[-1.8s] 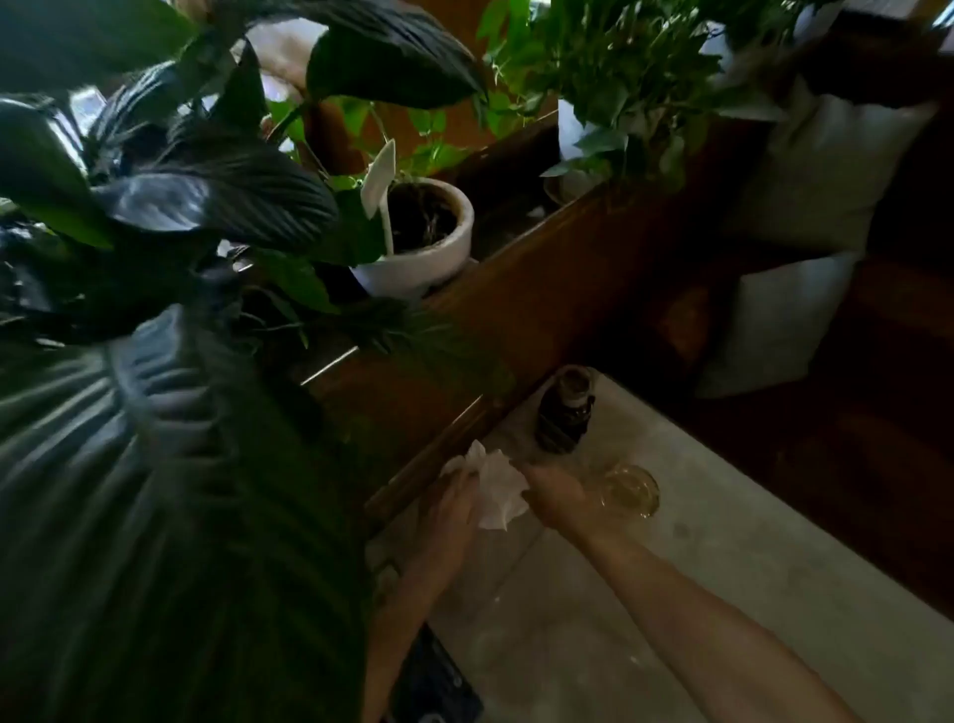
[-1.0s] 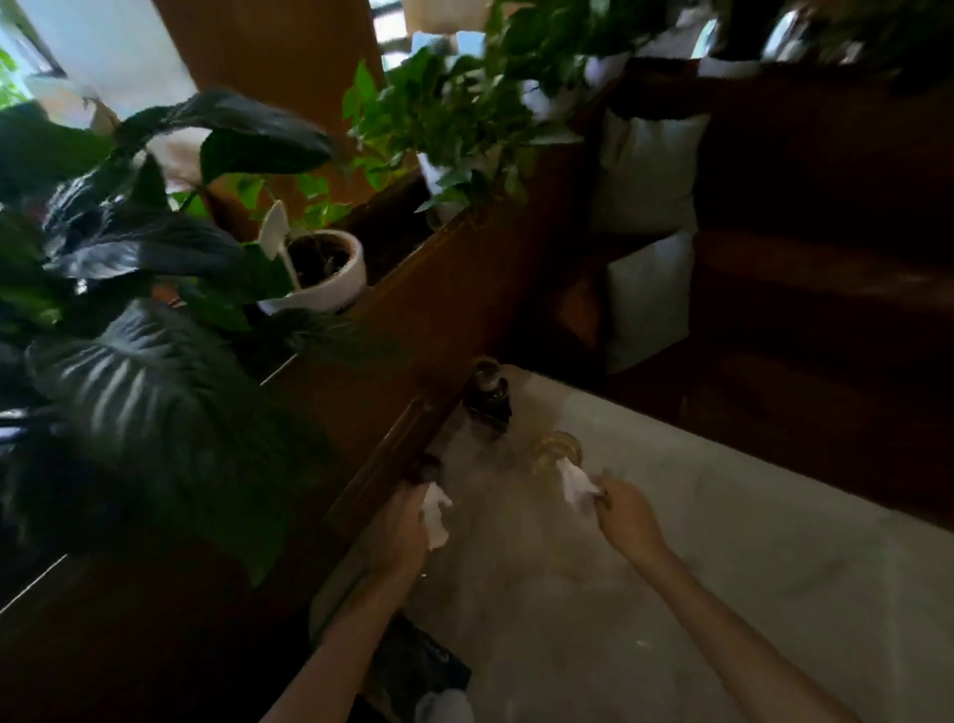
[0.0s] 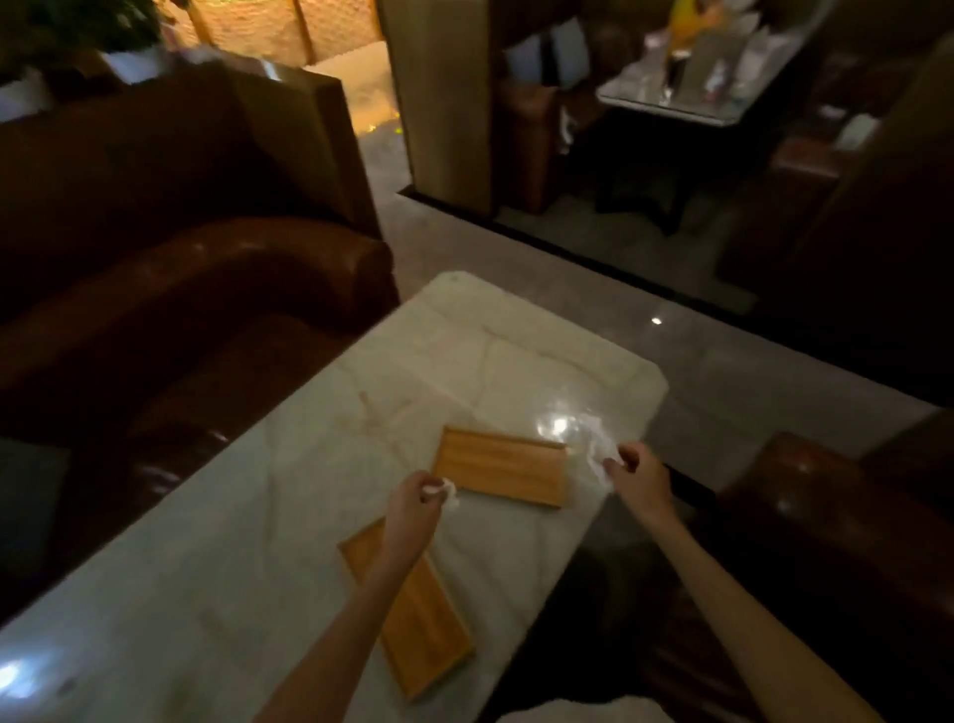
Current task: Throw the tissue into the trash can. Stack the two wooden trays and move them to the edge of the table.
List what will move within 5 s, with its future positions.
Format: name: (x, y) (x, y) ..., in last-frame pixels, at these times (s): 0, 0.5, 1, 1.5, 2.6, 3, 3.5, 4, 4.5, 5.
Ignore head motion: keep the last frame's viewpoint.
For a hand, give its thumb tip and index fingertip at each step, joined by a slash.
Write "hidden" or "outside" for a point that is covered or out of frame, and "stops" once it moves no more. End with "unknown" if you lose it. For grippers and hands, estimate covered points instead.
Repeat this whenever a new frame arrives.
crumpled white tissue: (444, 492) (531, 369) (554, 334) (579, 293) (562, 391) (562, 391) hidden hidden hidden hidden
crumpled white tissue: (601, 450) (682, 358) (683, 300) (668, 291) (580, 392) (580, 392) hidden hidden hidden hidden
left hand: (445, 490)/(442, 489) (549, 360)/(544, 360) (565, 320)/(567, 317) (590, 269)/(589, 272) (573, 387)/(573, 385) (585, 325)/(584, 326) (576, 252)/(569, 242) (430, 382)/(404, 371) (436, 510)/(411, 511) (494, 487)/(467, 505)
right hand: (604, 460)/(613, 457) (683, 365)/(687, 363) (694, 309)/(688, 306) (675, 289)/(673, 291) (586, 392)/(585, 388) (605, 330)/(607, 325) (610, 246)/(610, 237) (535, 334)/(529, 319) (513, 397)/(504, 386) (519, 420)/(517, 422)

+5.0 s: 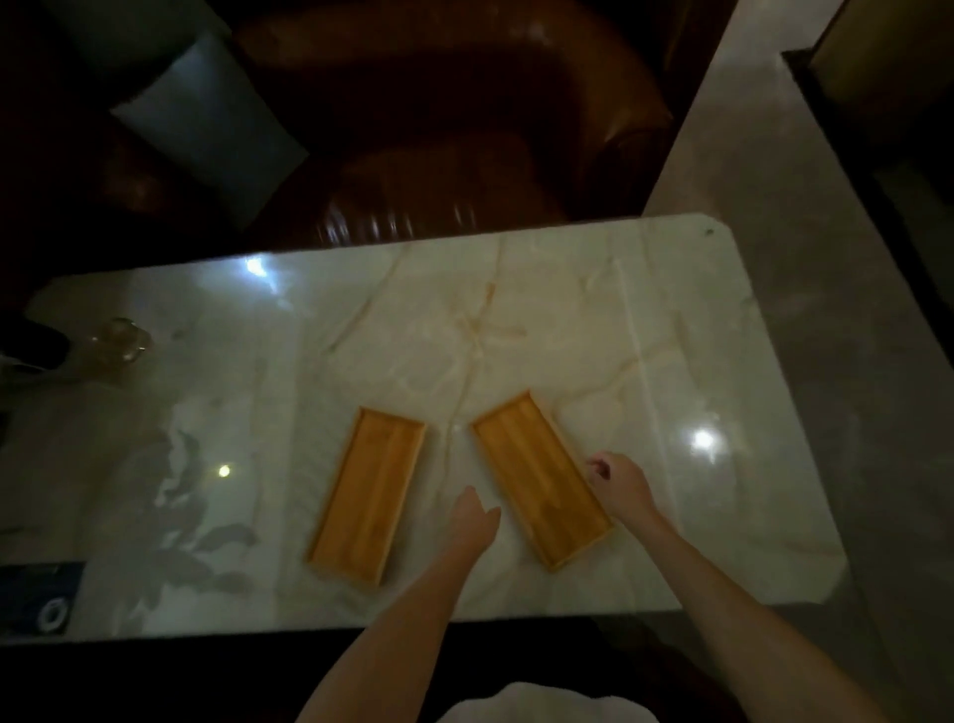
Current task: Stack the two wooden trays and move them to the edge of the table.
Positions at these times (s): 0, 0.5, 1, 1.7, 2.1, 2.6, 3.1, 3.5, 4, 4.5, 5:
rectangular wooden tray: (541, 480) (520, 481) (364, 491) (352, 495) (357, 493) (372, 497) (433, 406) (410, 407) (406, 419) (385, 391) (355, 445)
rectangular wooden tray: (367, 495) (367, 495) (367, 495) (382, 503) (386, 504) (398, 511) (455, 402) (430, 401) (431, 412) (419, 377) (392, 445)
left hand: (498, 507)/(468, 490) (485, 506)/(490, 479) (307, 497)/(329, 469) (297, 513)/(321, 475) (309, 498)/(324, 477) (335, 485)/(334, 479) (365, 414)/(369, 398) (371, 410)/(368, 392) (351, 423)/(363, 398) (324, 382)/(340, 352) (293, 430)/(313, 434)
right hand: (591, 472)/(590, 468) (566, 482)/(557, 470) (394, 515)/(385, 506) (381, 526)/(370, 526) (377, 500)/(377, 500) (395, 477)/(399, 482) (463, 415)/(461, 397) (454, 422)/(453, 398) (423, 427)/(448, 379) (422, 395)/(429, 380) (395, 394)/(405, 395)

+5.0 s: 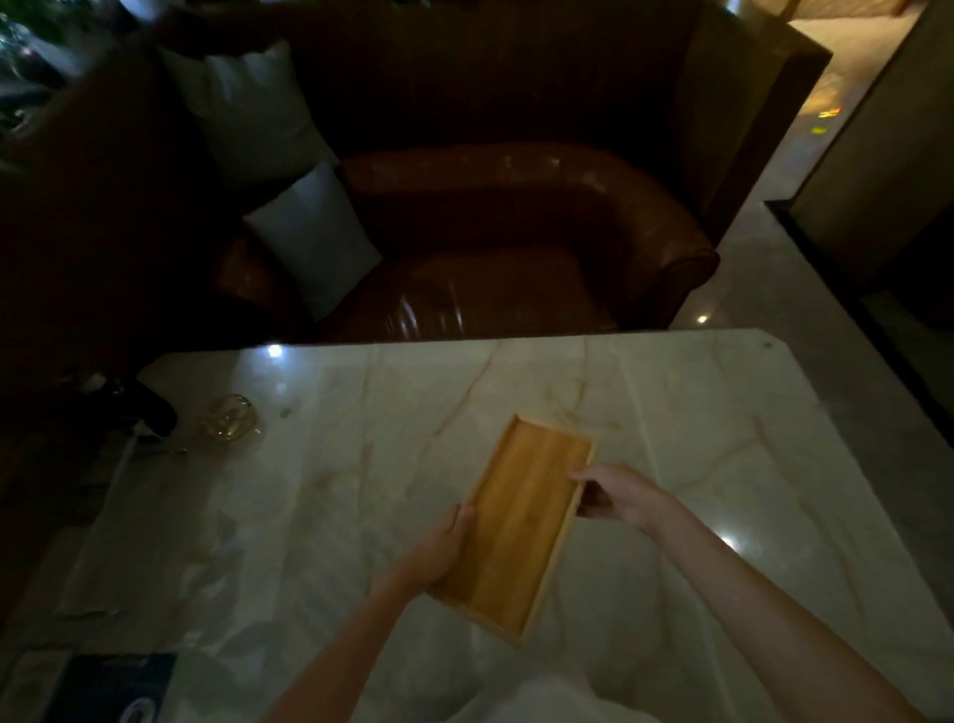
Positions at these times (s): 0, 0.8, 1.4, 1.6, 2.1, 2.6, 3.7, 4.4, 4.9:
rectangular wooden tray: (514, 526) (492, 520) (373, 505) (284, 499) (33, 530) (24, 514) (6, 513) stops
rectangular wooden tray: (517, 531) (493, 525) (374, 509) (284, 503) (32, 534) (23, 518) (5, 517) stops
left hand: (471, 508)/(474, 513) (442, 523)/(435, 495) (320, 522)/(310, 502) (227, 520)/(221, 499) outside outside outside outside outside
right hand: (565, 477)/(563, 479) (532, 507)/(542, 476) (409, 486)/(418, 459) (324, 491)/(335, 472) (57, 532)/(54, 544) (25, 521)/(31, 529) (4, 529)/(19, 522) (6, 540)/(17, 540) outside/(26, 547)

